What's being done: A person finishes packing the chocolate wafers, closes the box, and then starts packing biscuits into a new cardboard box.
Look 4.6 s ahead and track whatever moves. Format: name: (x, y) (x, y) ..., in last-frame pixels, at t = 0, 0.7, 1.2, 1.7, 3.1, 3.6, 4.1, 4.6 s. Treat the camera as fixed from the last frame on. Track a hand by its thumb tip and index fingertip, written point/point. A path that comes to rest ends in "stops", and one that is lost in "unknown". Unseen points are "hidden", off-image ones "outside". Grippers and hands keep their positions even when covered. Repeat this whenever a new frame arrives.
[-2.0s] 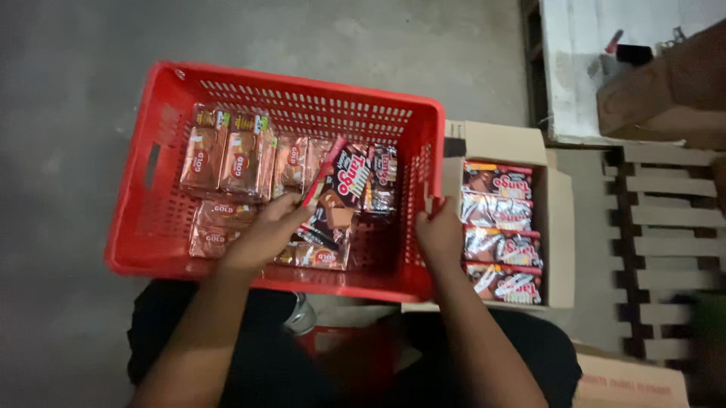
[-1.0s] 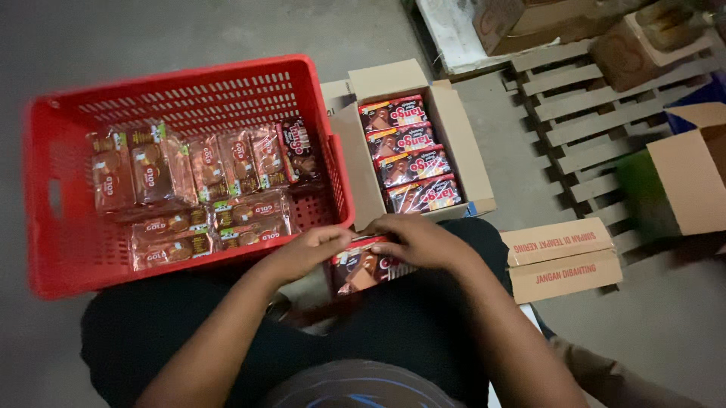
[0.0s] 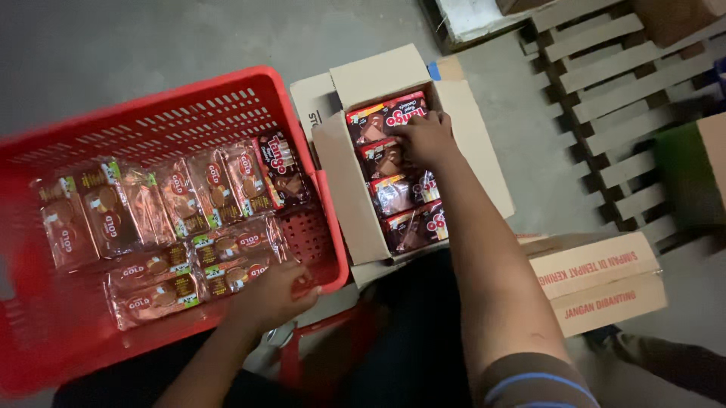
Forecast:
dark Tango chocolate wafer packs: (282, 168) (282, 168) (282, 168) (282, 168) (282, 168) (249, 172) (185, 261) (339, 318)
left hand: (316, 296)/(306, 290) (317, 292)/(301, 293) (320, 294)/(308, 288) (321, 289)/(316, 278) (296, 195)/(291, 201) (243, 175)/(242, 185) (128, 263)/(147, 270) (304, 288)/(314, 273)
right hand: (396, 141)/(393, 135) (374, 161)/(404, 129) (357, 169)/(364, 150) (326, 169)/(326, 174) (313, 170)/(311, 185) (314, 173)/(315, 185) (328, 183)/(329, 179) (342, 332)/(336, 294)

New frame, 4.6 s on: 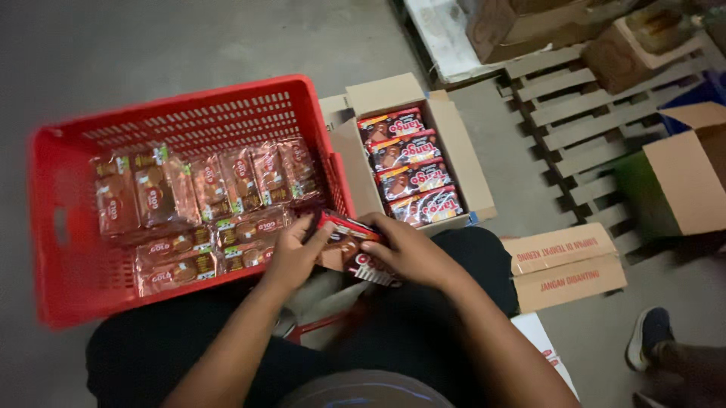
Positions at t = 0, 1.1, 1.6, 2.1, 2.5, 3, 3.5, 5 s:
dark Tango chocolate wafer packs: (355, 247) (394, 125) stops
left hand: (327, 227)/(335, 220) (340, 245)/(334, 245) (341, 249)/(335, 245) (343, 248)/(334, 246) (343, 247)/(333, 246) (343, 246)/(332, 248) (343, 244)/(332, 246) (336, 250)/(329, 239)
right hand: (360, 246)/(355, 223) (399, 120)/(385, 111) (370, 131)/(374, 102) (362, 140)/(358, 121) (363, 142)/(359, 120) (375, 138)/(391, 117) (383, 158)/(399, 137) (453, 235)/(466, 216)

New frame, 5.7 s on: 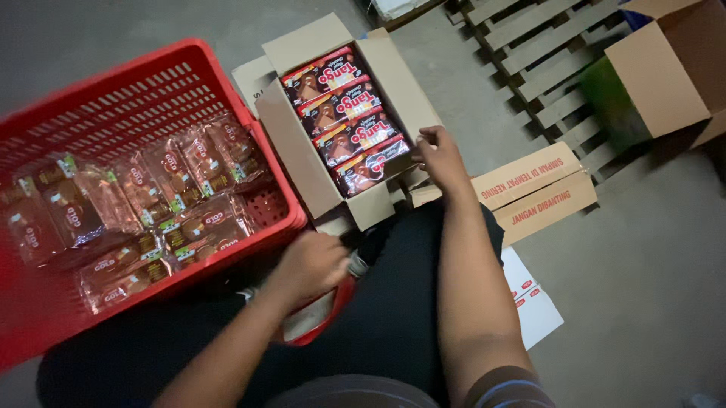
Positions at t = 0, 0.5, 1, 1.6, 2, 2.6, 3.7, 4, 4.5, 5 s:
left hand: (347, 257)/(340, 257) (355, 248)/(364, 231) (356, 233)/(358, 192) (357, 206)/(353, 184) (336, 131)/(334, 125) (308, 83)/(282, 69) (336, 128)/(320, 110) (340, 138)/(321, 114) (369, 204)/(360, 176) (367, 201)/(357, 172)
right hand: (417, 141)/(420, 132) (394, 162)/(391, 144) (397, 138)/(393, 139) (362, 181)/(351, 154) (348, 173)/(334, 147) (343, 170)/(329, 146) (343, 178)/(336, 155) (353, 161)/(346, 131) (446, 123)/(460, 140) (379, 149)/(378, 141)

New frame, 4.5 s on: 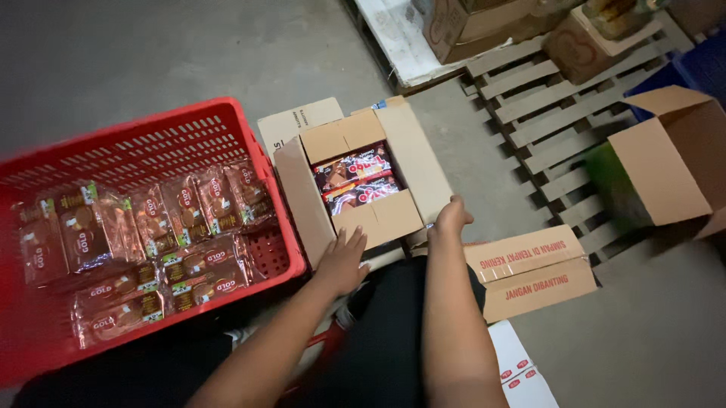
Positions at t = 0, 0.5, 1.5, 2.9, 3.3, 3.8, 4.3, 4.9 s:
left hand: (370, 267)/(364, 236) (368, 263)/(361, 232) (348, 247)/(311, 240) (370, 238)/(337, 205) (373, 239)/(336, 189) (352, 224)/(327, 188) (348, 198)/(308, 165) (347, 178)/(328, 118)
right hand: (452, 196)/(464, 211) (385, 213)/(385, 205) (367, 224)/(378, 197) (374, 217)/(393, 187) (361, 216)/(391, 182) (366, 202)/(396, 183) (365, 198)/(389, 185) (364, 196)/(387, 184)

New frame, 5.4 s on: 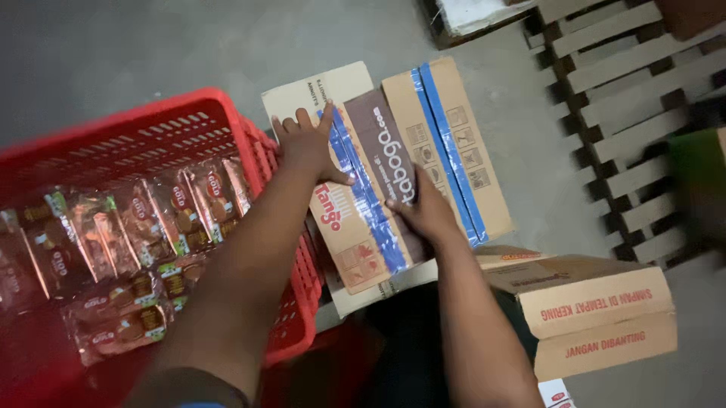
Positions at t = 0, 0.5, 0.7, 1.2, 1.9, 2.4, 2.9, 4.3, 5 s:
Tango cardboard box with brown flap and blue tape: (363, 190) (371, 185) (369, 188) (370, 184) (590, 187) (504, 197) (424, 201) (432, 245) (440, 247)
left hand: (351, 185)/(330, 104) (357, 143)/(325, 106) (348, 123)/(324, 108) (363, 114)/(330, 99) (632, 243)/(548, 227) (427, 340)/(405, 309) (403, 250)/(383, 270) (379, 364)/(384, 286) (395, 333)/(403, 286)
right hand: (384, 201)/(411, 163) (416, 222)/(435, 252) (415, 222)/(425, 240) (418, 218)/(415, 233) outside (714, 206)/(692, 226) (457, 136)/(461, 121) (471, 307)/(519, 291) (484, 299)/(515, 297)

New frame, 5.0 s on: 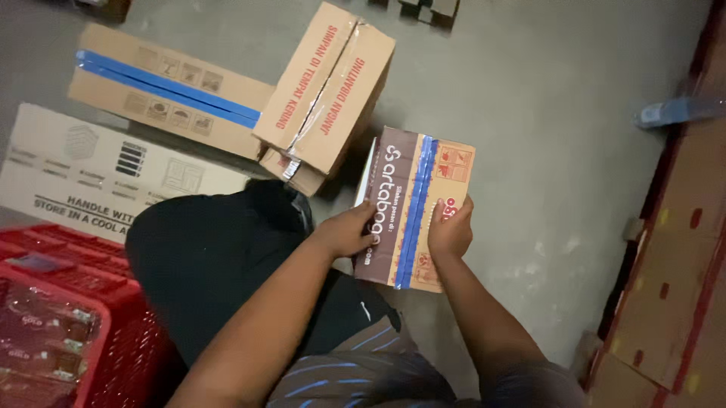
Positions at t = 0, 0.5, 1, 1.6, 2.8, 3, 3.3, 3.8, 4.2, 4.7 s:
Tango cardboard box with brown flap and blue tape: (415, 211) (537, 298) stops
Marie Gold cardboard box with blue tape: (170, 91) (170, 91) (170, 91) (170, 91) (395, 114) (387, 112) (389, 117) (409, 71) (372, 72) (338, 108)
left hand: (379, 238)/(379, 205) (509, 308)/(524, 251) (432, 272)/(424, 208) (396, 203)/(390, 159) (339, 142)/(341, 142) (341, 141)/(341, 141) (343, 136)/(342, 138) (335, 125)/(336, 129) (336, 149)/(324, 115) (308, 160)/(299, 132)
right hand: (442, 202)/(465, 198) (469, 240)/(499, 214) (371, 218)/(361, 178) (357, 200)/(344, 168) (394, 164)/(415, 158) (395, 163)/(413, 161) (403, 164)/(407, 161) (454, 101)/(455, 95) (397, 117)/(396, 85) (335, 159)/(335, 146)

